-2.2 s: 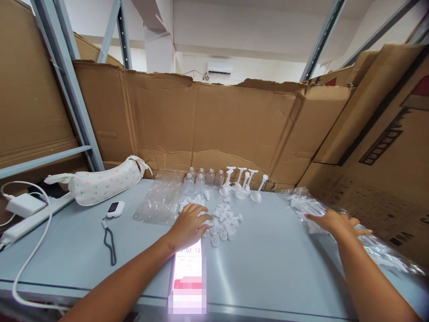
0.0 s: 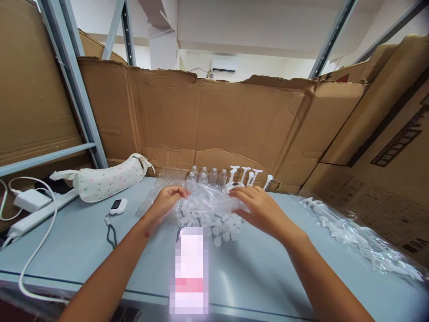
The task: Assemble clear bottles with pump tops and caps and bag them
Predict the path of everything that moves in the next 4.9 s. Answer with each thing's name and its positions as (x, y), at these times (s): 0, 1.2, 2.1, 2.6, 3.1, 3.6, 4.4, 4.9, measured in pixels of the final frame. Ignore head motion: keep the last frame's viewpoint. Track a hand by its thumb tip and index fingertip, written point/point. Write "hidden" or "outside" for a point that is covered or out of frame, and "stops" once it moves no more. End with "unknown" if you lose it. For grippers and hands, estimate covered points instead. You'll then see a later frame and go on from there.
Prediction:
clear plastic bag: (204, 199) (227, 182) (240, 181) (323, 175) (287, 167) (234, 201) (225, 244) (226, 234)
clear syringe-style bottle barrel: (218, 202) (218, 188) (216, 196) (225, 200) (253, 238) (248, 236) stops
white plunger pump top: (196, 197) (201, 195) (199, 200) (204, 205) (227, 245) hidden hidden hidden
left hand: (184, 195)/(185, 199) (204, 203)/(201, 198) (203, 207)/(200, 204) (203, 210)/(205, 208) (218, 252)/(220, 250) (212, 231)/(217, 232) (211, 213)/(211, 191) (209, 220)/(210, 192)
right hand: (235, 207)/(229, 198) (246, 189)/(265, 161) (268, 181)/(267, 183) (338, 181)/(337, 182) (314, 182)/(315, 184) (261, 186)/(261, 187) (236, 199)/(238, 185) (245, 196)/(240, 186)

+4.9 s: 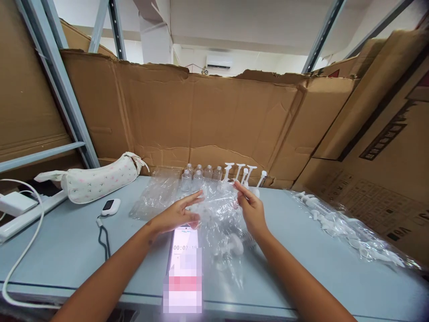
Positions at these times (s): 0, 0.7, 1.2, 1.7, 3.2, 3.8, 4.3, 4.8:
clear plastic bag: (220, 231) (214, 219) (218, 243) (211, 211) (170, 184) (163, 190) stops
clear syringe-style bottle barrel: (239, 233) (239, 233) (239, 233) (239, 233) (239, 233) (237, 238) (240, 233) (213, 203)
white plunger pump top: hidden hidden hidden hidden (223, 249) (222, 245) (245, 197) (237, 195)
left hand: (202, 218)/(204, 190) (201, 208)/(196, 180) (204, 213)/(200, 183) (198, 202)/(198, 185) (152, 192)/(150, 171) (148, 201)/(151, 193) (184, 196)/(186, 188) (202, 212)/(202, 207)
right hand: (238, 192)/(234, 183) (227, 202)/(225, 183) (221, 207)/(216, 188) (220, 207)/(213, 195) (240, 261)/(218, 226) (232, 250)/(221, 245) (241, 203)/(242, 198) (238, 192)/(238, 195)

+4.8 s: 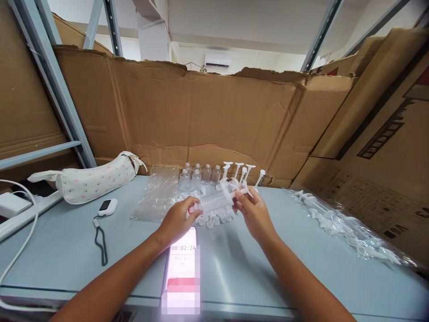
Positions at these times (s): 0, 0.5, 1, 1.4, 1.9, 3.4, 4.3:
clear syringe-style bottle barrel: (211, 203) (214, 198) (217, 197) (209, 195) (209, 198) (212, 204) (217, 181)
white plunger pump top: (236, 194) (236, 190) (240, 187) (260, 180) (258, 189) stops
left hand: (200, 212)/(200, 207) (199, 202)/(198, 210) (201, 205)/(196, 216) (196, 203)/(191, 215) (196, 206)/(192, 213) (198, 209)/(196, 208) (190, 204)/(191, 201)
right hand: (237, 192)/(237, 194) (241, 186)/(237, 190) (243, 182)/(241, 187) (274, 173)/(270, 172) (258, 184)/(262, 182) (221, 210)/(218, 197) (217, 188)/(220, 179)

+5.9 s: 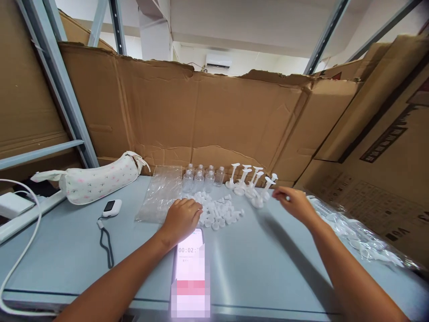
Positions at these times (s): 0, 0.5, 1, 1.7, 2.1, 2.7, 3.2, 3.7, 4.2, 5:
clear plastic bag: hidden (329, 219) (288, 212) (210, 198) (209, 200) (213, 204) (221, 187) (235, 181) (243, 176) (289, 164)
clear syringe-style bottle with white plunger: hidden (330, 222) (293, 215) (220, 201) (219, 204) (218, 206) (214, 187) (212, 188) (208, 188) (212, 192)
left hand: (198, 210)/(200, 213) (200, 210)/(202, 214) (199, 208)/(202, 210) (188, 198)/(194, 195) (191, 191)/(192, 188) (206, 215)/(209, 200) (201, 199)/(203, 188) (197, 197)/(199, 189) (195, 196)/(195, 188) (195, 198)/(197, 186)
right hand: (278, 189)/(276, 184) (323, 203)/(333, 217) unknown

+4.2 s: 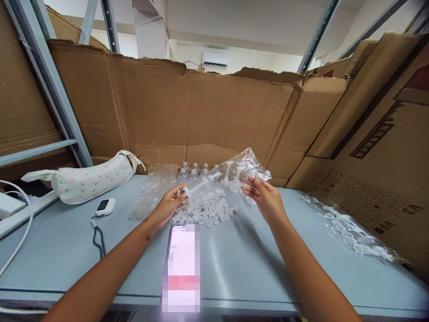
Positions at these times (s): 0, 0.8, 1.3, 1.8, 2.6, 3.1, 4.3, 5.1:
clear plastic bag: (235, 174) (279, 161) (269, 167) (219, 204) (213, 247) (213, 246) (214, 197) (223, 179)
left hand: (188, 193)/(188, 186) (187, 196)/(190, 184) (188, 198)/(196, 188) (188, 200)/(195, 190) (204, 212)/(207, 190) (205, 213)/(202, 187) (202, 211)/(207, 201) (202, 238)/(214, 209)
right hand: (254, 179)/(250, 180) (301, 175)/(297, 174) (294, 177)/(294, 175) (246, 185)/(246, 184) (220, 205)/(229, 179) (219, 208)/(215, 187) (225, 202)/(221, 187) (231, 197)/(224, 186)

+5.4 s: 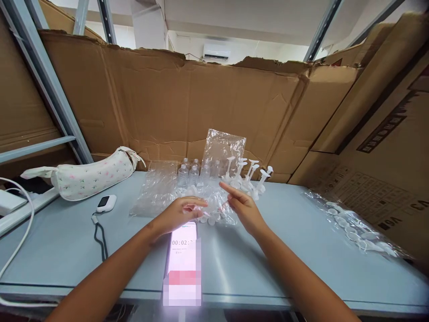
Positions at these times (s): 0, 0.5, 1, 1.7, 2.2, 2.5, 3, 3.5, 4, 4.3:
clear plastic bag: (220, 175) (209, 170) (211, 168) (207, 179) (208, 188) (205, 183) (169, 164) (157, 190) stops
clear syringe-style bottle with white plunger: hidden hidden hidden hidden hidden hidden (208, 191) (203, 191) (203, 190) (208, 181)
left hand: (204, 214)/(209, 206) (197, 196)/(199, 196) (196, 195)/(196, 198) (195, 195)/(194, 188) (201, 205)/(202, 187) (196, 201)/(201, 182) (159, 187)/(155, 158) (140, 209)/(143, 185) (143, 197)/(142, 179) (147, 193)/(147, 180)
right hand: (228, 195)/(221, 185) (227, 221)/(214, 188) (223, 202)/(215, 202) (221, 199)/(218, 195) (220, 204)/(220, 183) (219, 206)/(221, 180) (231, 198)/(228, 176) (209, 195)/(198, 182) (207, 190)/(195, 177) (217, 184)/(210, 166)

